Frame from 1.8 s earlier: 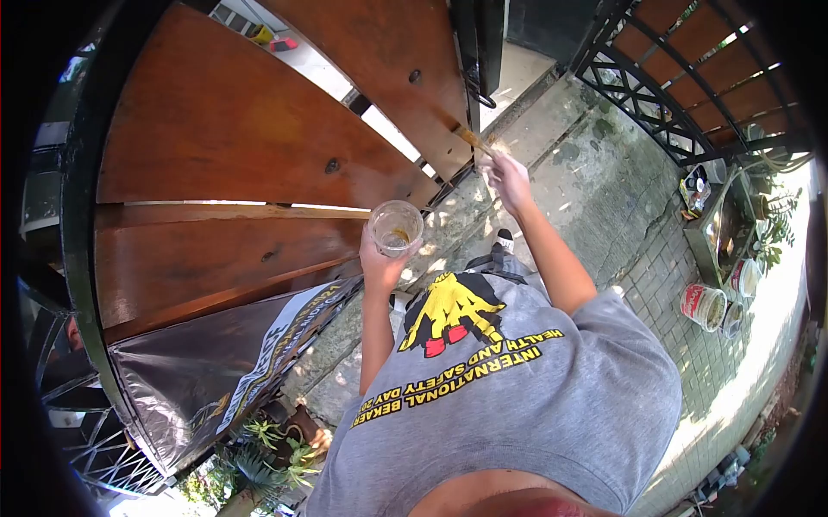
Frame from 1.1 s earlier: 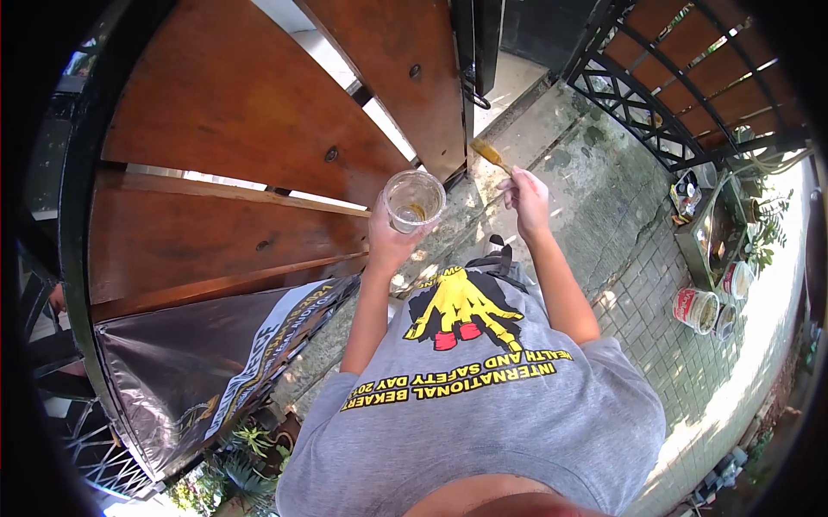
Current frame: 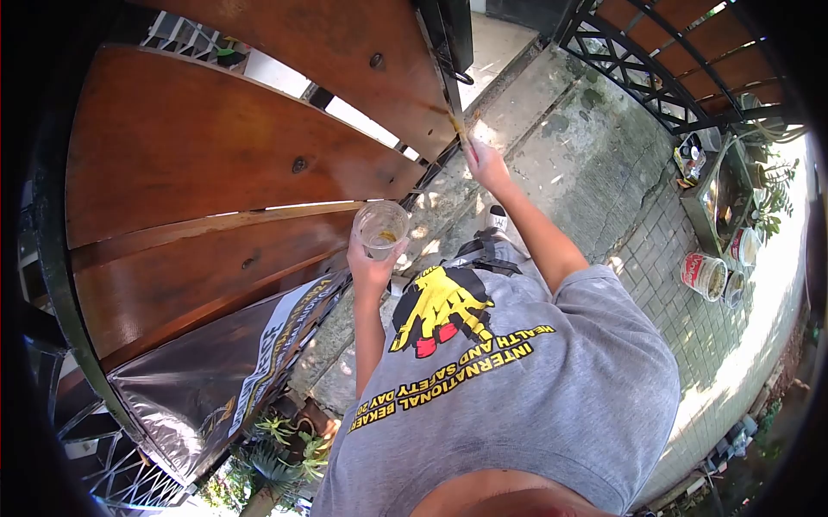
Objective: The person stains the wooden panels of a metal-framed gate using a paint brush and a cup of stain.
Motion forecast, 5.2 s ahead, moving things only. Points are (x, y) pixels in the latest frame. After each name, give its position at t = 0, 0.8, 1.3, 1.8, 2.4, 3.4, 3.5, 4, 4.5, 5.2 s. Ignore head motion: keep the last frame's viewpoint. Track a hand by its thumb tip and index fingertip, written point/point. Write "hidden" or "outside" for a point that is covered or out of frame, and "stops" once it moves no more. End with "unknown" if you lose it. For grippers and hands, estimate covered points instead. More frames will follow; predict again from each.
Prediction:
clear plastic cup of stain: (382, 227) (376, 228) (375, 236) (381, 236) (378, 245) (407, 216) (405, 219) (390, 212) (388, 221) (369, 231)
paint brush with red-tipped handle: (463, 136) (456, 120) (442, 155) (459, 176) (459, 172) (439, 155) (433, 151) (453, 161) (463, 168) (452, 172)
left hand: (406, 241)/(374, 216) (399, 242)/(366, 217) (400, 247)/(370, 224) (406, 250)/(376, 225) (403, 256)/(369, 233) (427, 236)/(396, 204) (425, 238)/(395, 206) (411, 229)/(379, 199) (410, 234)/(377, 205) (393, 242)/(362, 219)
right hand: (466, 148)/(470, 145) (467, 122)/(465, 143) (448, 154)/(453, 171) (458, 171)/(462, 187) (461, 168)/(464, 185) (441, 149)/(446, 168) (436, 146)/(439, 167) (449, 161)/(450, 176) (460, 163)/(459, 181) (454, 167)/(455, 187)

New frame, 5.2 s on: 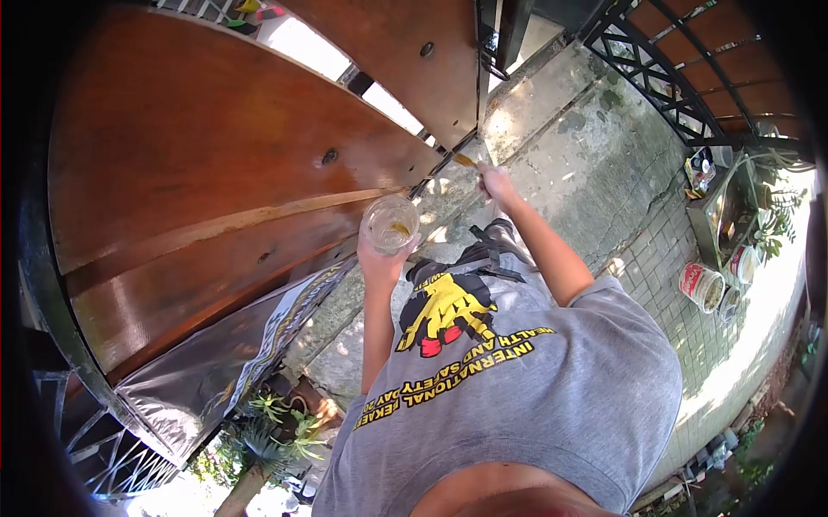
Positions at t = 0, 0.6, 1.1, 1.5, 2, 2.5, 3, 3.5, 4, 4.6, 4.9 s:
clear plastic cup of stain: (392, 225) (398, 237) (410, 241) (391, 250) (411, 243) (400, 233) (394, 236) (400, 242) (407, 241) (382, 237) (377, 236)
paint brush with red-tipped handle: (475, 165) (474, 149) (480, 154) (468, 145) (456, 177) (452, 199) (424, 254) (427, 266) (425, 242) (421, 245) (436, 197)
left hand: (416, 238)/(385, 211) (421, 246)/(389, 223) (434, 255)/(402, 227) (417, 262)/(384, 236) (435, 260)/(403, 228) (420, 248)/(383, 222) (414, 249)/(379, 224) (417, 251)/(387, 229) (419, 249)/(394, 229) (406, 244)/(370, 226) (405, 244)/(368, 226)
right hand: (478, 161)/(477, 181) (479, 143)/(486, 162) (488, 153)/(492, 177) (484, 161)/(484, 185) (457, 180)/(471, 190) (489, 219)/(499, 239) (440, 261)/(466, 255) (443, 275)/(445, 259) (426, 253)/(446, 241) (435, 249)/(448, 252) (480, 196)/(472, 229)

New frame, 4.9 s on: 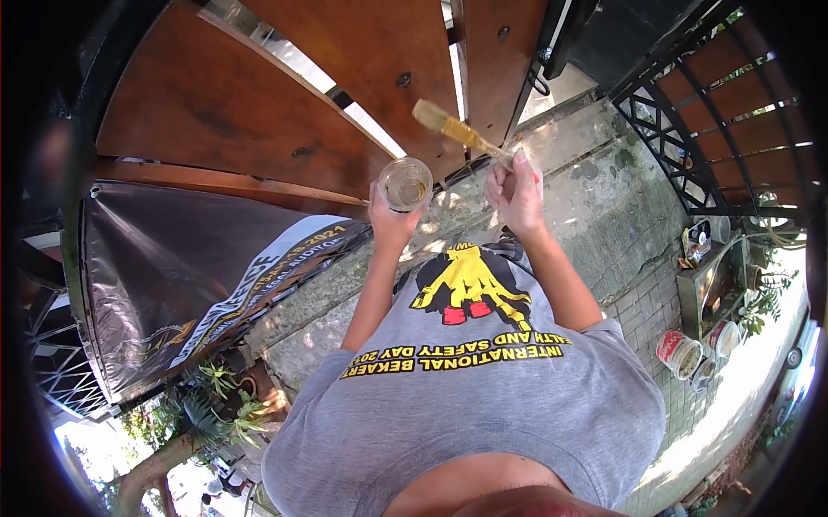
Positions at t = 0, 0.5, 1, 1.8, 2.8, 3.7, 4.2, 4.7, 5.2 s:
clear plastic cup of stain: (405, 185) (421, 190) (409, 189) (433, 206) (439, 216) (452, 222) (446, 220) (447, 208) (452, 216)
paint brush with red-tipped handle: (481, 143) (500, 21) (535, 101) (491, 172) (497, 147) (507, 162) (486, 159) (503, 175) (488, 163)
left hand: (428, 201)/(400, 173) (437, 206)/(415, 172) (430, 201)/(407, 173) (451, 224)/(437, 188) (453, 233)/(445, 200) (466, 240)/(456, 205) (463, 238)/(450, 203) (464, 227)/(451, 194) (465, 234)/(457, 200)
right hand: (520, 149)/(504, 182) (566, 63)/(510, 88) (571, 120)/(550, 138) (494, 166)/(487, 179) (502, 151)/(490, 169) (517, 166)/(511, 185) (485, 155)/(482, 169) (505, 177)/(498, 190) (490, 158)/(487, 172)

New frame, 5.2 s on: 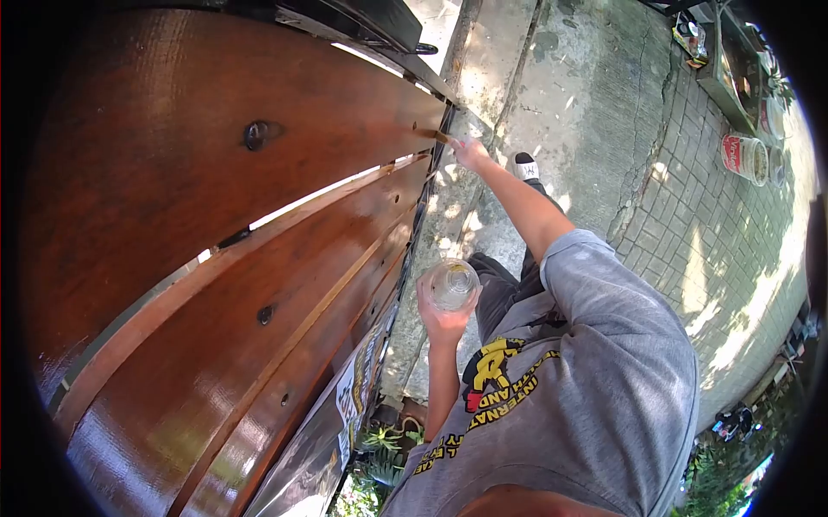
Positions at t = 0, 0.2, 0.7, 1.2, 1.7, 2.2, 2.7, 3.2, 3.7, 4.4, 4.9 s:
clear plastic cup of stain: (453, 286) (449, 279) (463, 272) (462, 265) (465, 273) (460, 270) (457, 276) (462, 282) (459, 276) (459, 294) (454, 305)
paint brush with red-tipped handle: (449, 141) (445, 139) (458, 138) (469, 148) (449, 133) (472, 132) (464, 118) (452, 109) (458, 124) (449, 120) (452, 125)
left hand: (479, 288)/(445, 267) (476, 282)/(441, 260) (488, 277)/(453, 251) (490, 273)/(455, 246) (495, 276)/(457, 252) (487, 275)/(453, 249) (485, 281)/(449, 256) (491, 284)/(454, 263) (490, 284)/(450, 258) (486, 296)/(448, 275) (481, 302)/(442, 289)
right hand: (445, 136)/(456, 148) (452, 141)/(456, 160) (460, 137)/(465, 155) (480, 154)/(476, 170) (447, 129)/(456, 148) (470, 131)/(477, 147) (476, 125)/(476, 146) (451, 110)/(457, 125) (474, 131)/(475, 155) (468, 118)/(477, 145) (465, 127)/(473, 152)

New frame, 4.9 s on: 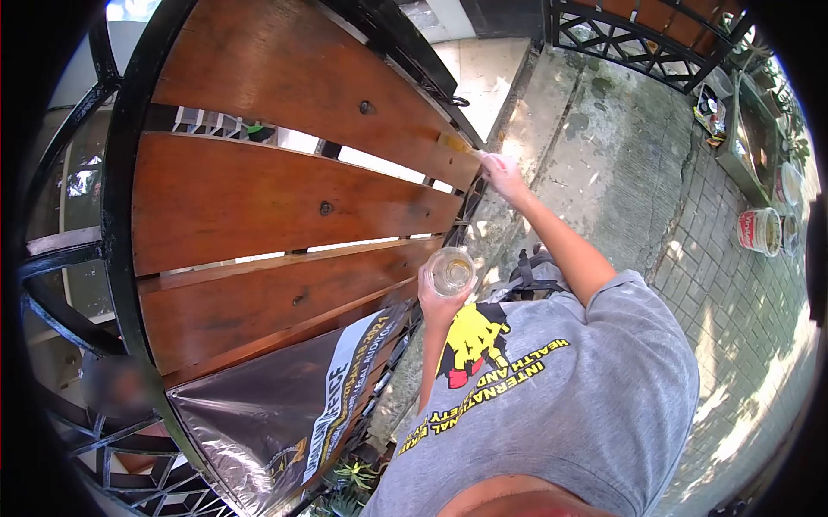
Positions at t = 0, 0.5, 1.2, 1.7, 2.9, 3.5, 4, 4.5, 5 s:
clear plastic cup of stain: (450, 273) (441, 274) (412, 268) (383, 284) (391, 268) (392, 269) (399, 269) (425, 256) (401, 261)
paint brush with red-tipped handle: (471, 151) (472, 162) (459, 160) (340, 202) (227, 216) (225, 248) (239, 215) (276, 182) (272, 191)
left hand: (471, 277)/(444, 256) (463, 280)/(436, 260) (438, 270)/(405, 255) (411, 280)/(370, 268) (418, 269)/(376, 258) (419, 266)/(378, 253) (425, 269)/(386, 254) (450, 251)/(416, 225) (428, 264)/(392, 247)
right hand: (479, 153)/(484, 174) (477, 158)/(489, 177) (486, 159)/(489, 182) (378, 227)/(373, 211) (255, 234)/(266, 233) (255, 255)/(271, 261) (267, 234)/(278, 232) (314, 220)/(300, 200) (309, 247)/(289, 200)

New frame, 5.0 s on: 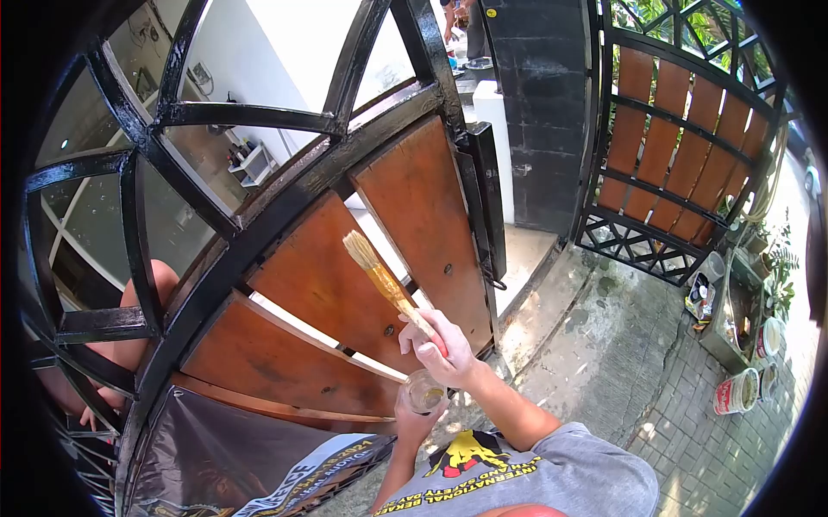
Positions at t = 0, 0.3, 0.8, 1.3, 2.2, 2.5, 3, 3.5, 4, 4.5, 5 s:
clear plastic cup of stain: (426, 393) (434, 393) (447, 389) (441, 387) (438, 390) (439, 387) (434, 393) (430, 393) (426, 399) (434, 403) (445, 398)
paint brush with red-tipped handle: (400, 300) (404, 308) (396, 299) (394, 294) (373, 305) (378, 284) (386, 278) (397, 266) (361, 325) stops
left hand: (447, 401)/(422, 380) (458, 400)/(433, 378) (468, 399)/(444, 374) (460, 397)/(435, 372) (459, 397)/(434, 375) (460, 399)/(435, 378) (453, 403)/(429, 382) (452, 404)/(428, 382) (448, 408)/(420, 387) (455, 409)/(425, 389) (468, 407)/(443, 384)
right hand: (417, 349)/(403, 312) (455, 349)/(413, 324) (418, 339)/(411, 300) (407, 324)/(400, 314) (394, 321)/(386, 336) (401, 295)/(393, 309) (395, 298)/(406, 316) (401, 287)/(408, 307) (369, 356)/(381, 361) (362, 358)/(372, 366) (369, 362)/(380, 364)

